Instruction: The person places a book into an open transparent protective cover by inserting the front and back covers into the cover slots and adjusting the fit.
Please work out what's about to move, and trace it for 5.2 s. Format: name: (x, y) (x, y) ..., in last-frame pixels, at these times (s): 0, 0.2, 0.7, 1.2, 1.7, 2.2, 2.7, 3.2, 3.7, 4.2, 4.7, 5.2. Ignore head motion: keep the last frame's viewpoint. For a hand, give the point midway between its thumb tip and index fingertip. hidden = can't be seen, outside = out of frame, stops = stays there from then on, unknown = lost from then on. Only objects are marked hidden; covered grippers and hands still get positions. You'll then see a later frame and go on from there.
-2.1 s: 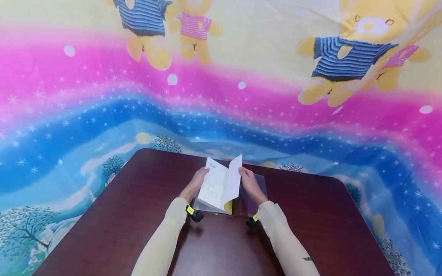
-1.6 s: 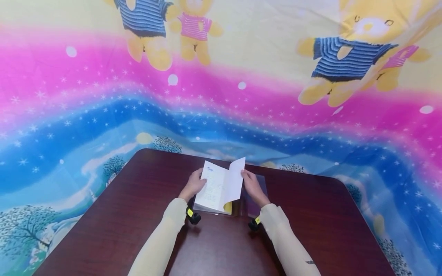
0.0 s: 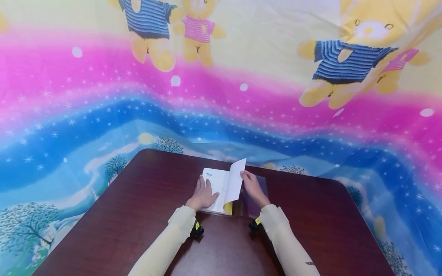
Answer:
transparent book cover: (242, 202) (242, 202) (242, 202) (242, 202) (242, 202) (242, 202) (249, 200) (252, 200) stops
left hand: (214, 187) (215, 187) (216, 184) (233, 170) (238, 168) (243, 170) (249, 176) (250, 182) (251, 184) (247, 188) (247, 192) (246, 194)
right hand: (241, 172) (241, 172) (242, 173) (242, 165) (251, 169) (252, 192) (254, 200) stops

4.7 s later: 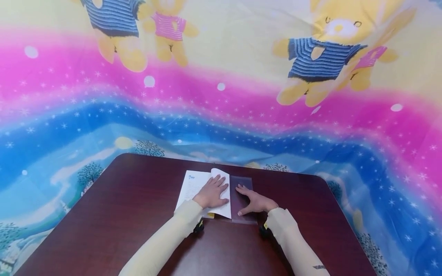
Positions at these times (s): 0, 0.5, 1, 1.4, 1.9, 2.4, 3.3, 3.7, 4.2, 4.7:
transparent book cover: (237, 201) (237, 200) (238, 201) (240, 201) (241, 201) (242, 200) (243, 200) (243, 201) (244, 201) (247, 201)

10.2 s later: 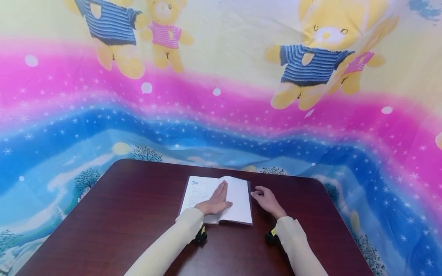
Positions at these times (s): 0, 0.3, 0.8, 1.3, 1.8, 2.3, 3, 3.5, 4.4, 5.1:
yellow paperback book: (217, 200) (217, 200) (216, 199) (216, 198) (215, 197) (205, 198) (201, 197) (200, 199) (218, 203) (220, 206)
transparent book cover: (249, 192) (250, 192) (249, 191) (247, 195) (243, 195) (208, 200) (200, 197) (200, 199) (217, 203) (220, 206)
left hand: (231, 193) (230, 192) (230, 191) (228, 190) (226, 189) (222, 178) (198, 181) (193, 195) (212, 203) (216, 205)
right hand: (256, 191) (250, 196) (247, 193) (243, 189) (240, 183) (225, 178) (213, 186) (210, 196) (228, 201) (237, 197)

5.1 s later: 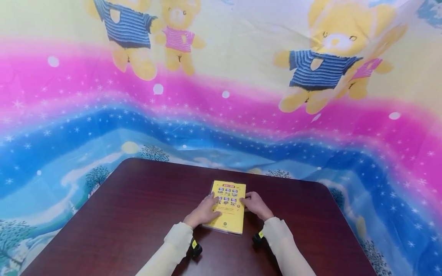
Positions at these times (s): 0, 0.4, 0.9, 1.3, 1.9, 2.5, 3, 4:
yellow paperback book: (226, 206) (225, 206) (230, 196) (230, 180) (230, 183) (228, 186) (228, 193) (227, 197)
transparent book cover: (226, 206) (225, 206) (230, 196) (230, 180) (230, 183) (228, 186) (228, 193) (227, 197)
left hand: (222, 205) (227, 204) (242, 208) (236, 198) (224, 179) (217, 184) (217, 191) (219, 198)
right hand: (243, 199) (242, 195) (242, 183) (240, 176) (239, 192) (241, 192) (240, 198) (243, 201)

